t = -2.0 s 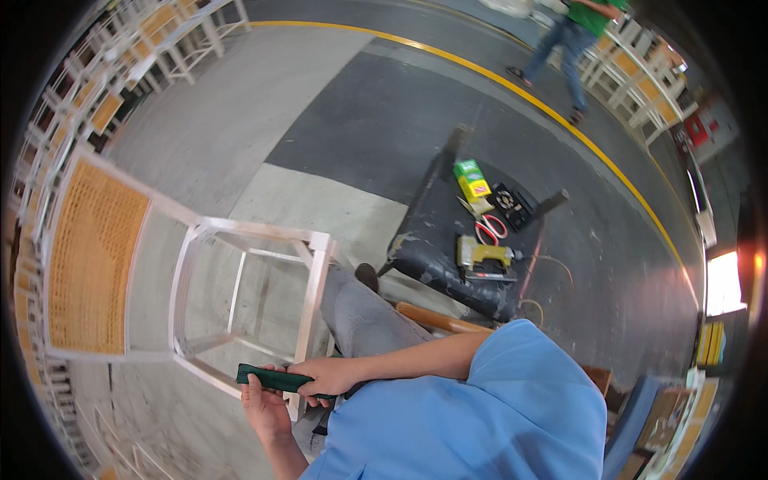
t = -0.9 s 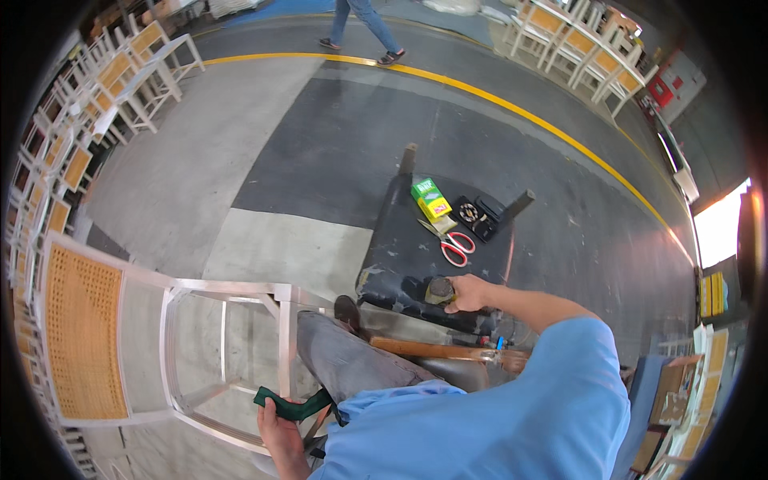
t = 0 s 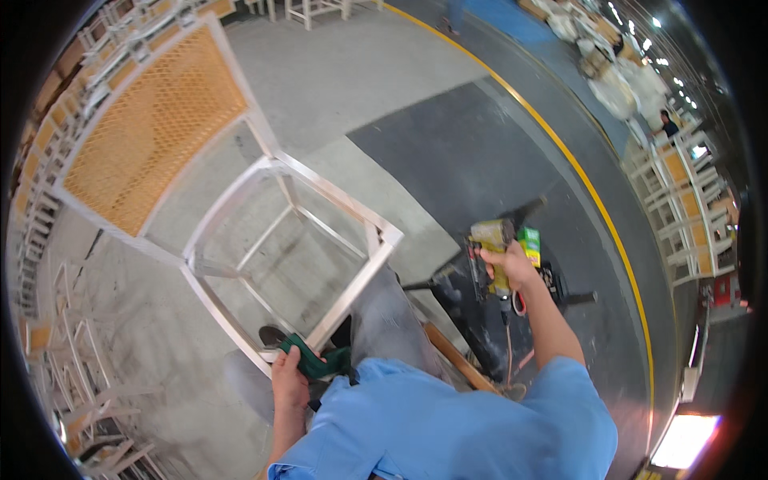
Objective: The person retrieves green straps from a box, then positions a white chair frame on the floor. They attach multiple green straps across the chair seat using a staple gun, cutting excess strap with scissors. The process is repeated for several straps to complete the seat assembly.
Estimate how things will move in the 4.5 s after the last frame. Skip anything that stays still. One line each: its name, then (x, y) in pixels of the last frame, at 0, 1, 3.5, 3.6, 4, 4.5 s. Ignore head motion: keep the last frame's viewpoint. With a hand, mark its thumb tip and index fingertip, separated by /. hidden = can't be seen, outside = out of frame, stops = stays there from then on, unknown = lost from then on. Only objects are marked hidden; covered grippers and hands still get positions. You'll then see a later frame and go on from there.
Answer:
green webbing strap: (307, 359) (311, 338) hidden hidden hidden hidden
yellow pneumatic staple gun: (491, 250) (468, 317) stops
left hand: (293, 348)/(302, 347) (292, 332)/(307, 328) unknown
right hand: (481, 254)/(478, 245) (448, 273)/(445, 267) unknown

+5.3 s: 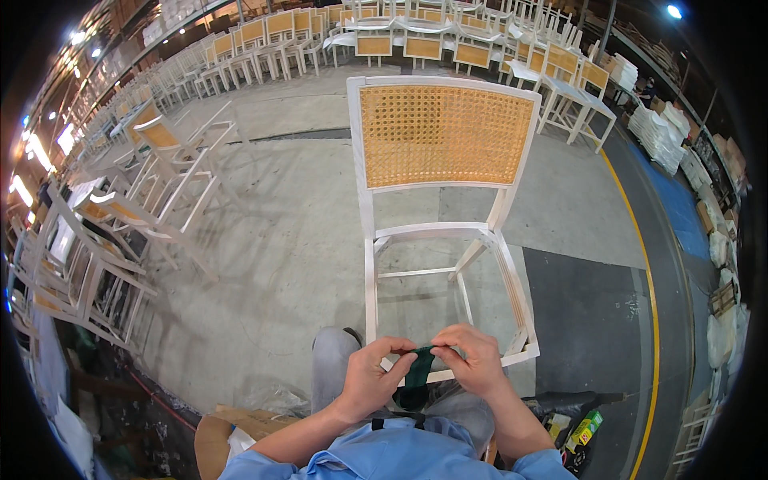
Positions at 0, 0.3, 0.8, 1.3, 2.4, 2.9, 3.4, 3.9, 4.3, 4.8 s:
green webbing strap: (419, 366) (411, 358) (403, 312) (403, 303) (399, 316) (385, 304) (407, 303) (401, 295) stops
yellow pneumatic staple gun: (556, 426) (556, 426) hidden hidden hidden (546, 419) (574, 406) (418, 228) (402, 225) (398, 224)
left hand: (412, 358)/(411, 347) (407, 343)/(406, 335) (385, 268)/(378, 259) (390, 260)/(384, 237) (384, 263)/(385, 245) (376, 243)/(378, 222) (392, 249)/(389, 228) stops
right hand: (435, 350)/(438, 341) (427, 338)/(427, 331) (401, 252)/(401, 251) (397, 234)/(398, 233) (509, 274)/(507, 269) (537, 423)/(549, 419) (568, 392)/(575, 381) (415, 223)/(417, 228) (398, 219)/(403, 226) (396, 220)/(400, 227)

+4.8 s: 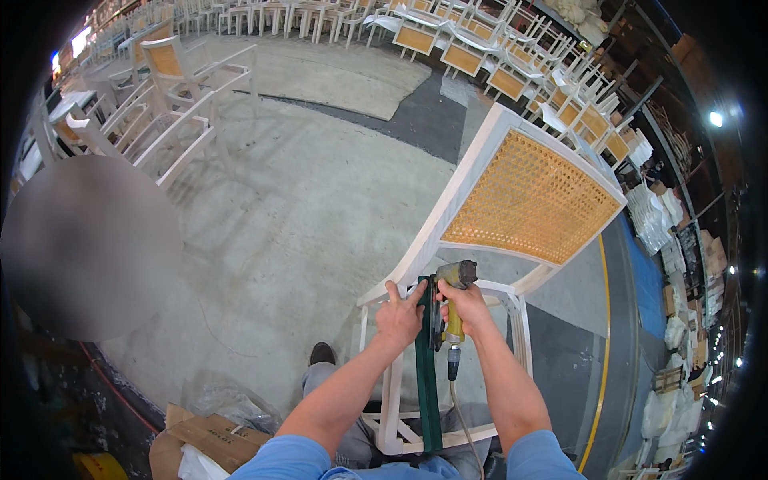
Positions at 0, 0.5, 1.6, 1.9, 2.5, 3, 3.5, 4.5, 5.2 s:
green webbing strap: (426, 365) (426, 367) (427, 370) (424, 366) (425, 358) (396, 359) (400, 348) (314, 317) (386, 335)
yellow pneumatic staple gun: (452, 298) (448, 296) (457, 305) (518, 358) outside stops
roll of green webbing: hidden hidden hidden hidden (393, 428) (393, 428) (393, 428) (367, 429) (392, 449)
left hand: (419, 310)/(424, 282) (416, 305)/(420, 286) (414, 308)/(419, 290) (414, 313)/(419, 296) (416, 374)/(424, 381) (388, 433)/(393, 434) (385, 410)/(391, 410) (353, 460)/(354, 454) (377, 424)/(380, 423)
right hand: (439, 280)/(440, 288) (434, 281)/(435, 288) (440, 291)/(440, 296) (502, 349)/(501, 347) (520, 465)/(512, 467) (511, 443)/(512, 440) (508, 393)/(516, 390) (371, 427)/(371, 413) (439, 423)/(419, 410)

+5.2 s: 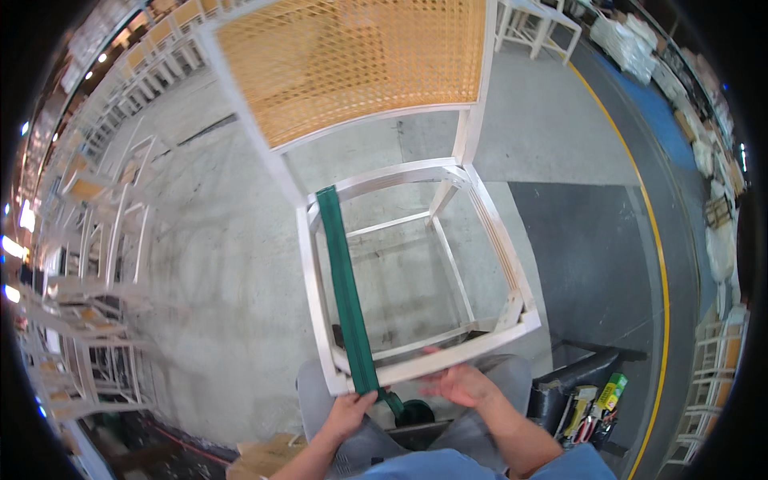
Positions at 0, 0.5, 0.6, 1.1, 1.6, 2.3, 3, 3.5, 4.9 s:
green webbing strap: (346, 292) (358, 307) (356, 312) (341, 304) (359, 286) (379, 284) (378, 290) (375, 305) (349, 289)
left hand: (374, 393)/(382, 389) (396, 393)/(407, 389) (396, 398)/(408, 394) (357, 391)/(323, 361) (382, 396)/(369, 355) (409, 384)/(398, 349) (356, 339)/(363, 337) (393, 336)/(401, 342) (394, 331)/(395, 335)
right hand: (440, 373)/(419, 361) (449, 359)/(433, 362) (424, 383)/(414, 385) (382, 391)/(393, 386) (391, 373)/(393, 366) (426, 337)/(404, 349) (390, 345)/(386, 353) (395, 355)/(396, 358) (570, 422)/(577, 415)

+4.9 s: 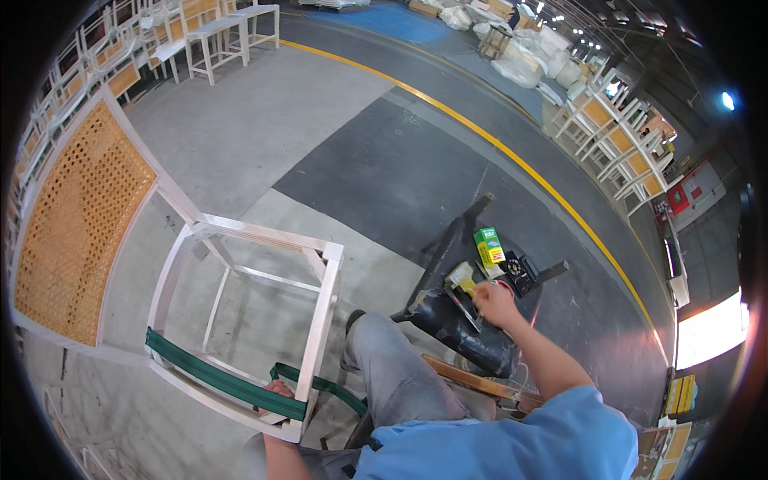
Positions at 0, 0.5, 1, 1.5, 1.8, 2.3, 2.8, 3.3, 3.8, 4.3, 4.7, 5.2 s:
green webbing strap: (220, 379) (228, 364) (237, 348) (238, 339) (239, 338) (236, 339) (228, 348) (224, 362) (212, 379) (212, 368) stops
yellow pneumatic staple gun: (464, 289) (472, 278) (342, 397) (325, 407) (327, 405) (325, 416) (363, 399) (372, 392) (334, 403) (320, 402) (318, 410) (326, 410)
left hand: (273, 377)/(276, 379) (258, 378)/(266, 376) (278, 364)/(280, 368) (279, 368)/(278, 372) (278, 367)/(276, 374) (277, 363)/(279, 367) (282, 396)/(282, 397) (331, 390)/(319, 384) (266, 411)/(279, 407) (254, 395)/(267, 391) stops
right hand: (470, 303)/(471, 293) (468, 289)/(468, 264) (351, 409)/(336, 374) (335, 418)/(327, 391) (336, 419)/(325, 385) (334, 430)/(319, 392) (370, 409)/(343, 364) (370, 405)/(342, 362) (337, 414)/(312, 377) (324, 414)/(302, 378) (324, 422)/(301, 386) (331, 422)/(308, 385)

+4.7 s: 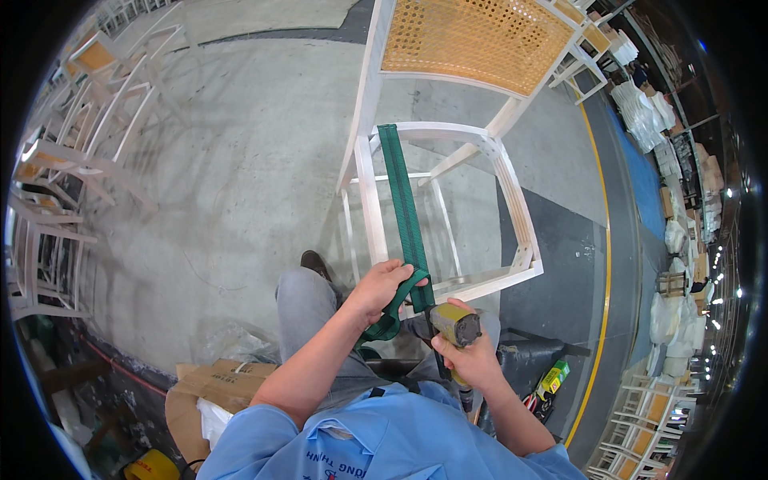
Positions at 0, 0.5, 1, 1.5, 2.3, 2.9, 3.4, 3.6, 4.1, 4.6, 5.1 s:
green webbing strap: (404, 211) (403, 213) (402, 225) (394, 222) (369, 221) (383, 228) (365, 238) (360, 208) (360, 215) (361, 221) (361, 226)
yellow pneumatic staple gun: (451, 331) (451, 337) (554, 376) (520, 382) (520, 382) (520, 382) hidden hidden hidden hidden hidden
red and white scissors: (532, 401) (532, 401) (532, 401) (532, 401) (529, 397) (424, 318) hidden hidden hidden hidden hidden
left hand: (411, 264)/(417, 275) (412, 266)/(416, 273) (441, 314)/(438, 280) (409, 314)/(422, 286) (382, 324)/(404, 306) (340, 298)/(360, 310) (388, 313)/(400, 322) (405, 310)/(411, 309) (393, 307)/(398, 302) (397, 305)/(400, 300) (451, 331)/(446, 322)
right hand: (435, 341)/(449, 304) (438, 347)/(451, 309) (542, 366)/(542, 363) (519, 381)/(523, 379) (519, 409)/(539, 388) (424, 332)/(425, 308) (412, 307)/(401, 289) (411, 294)/(395, 274) (417, 270)/(409, 246) (408, 262)/(400, 238) (549, 315)/(554, 306)

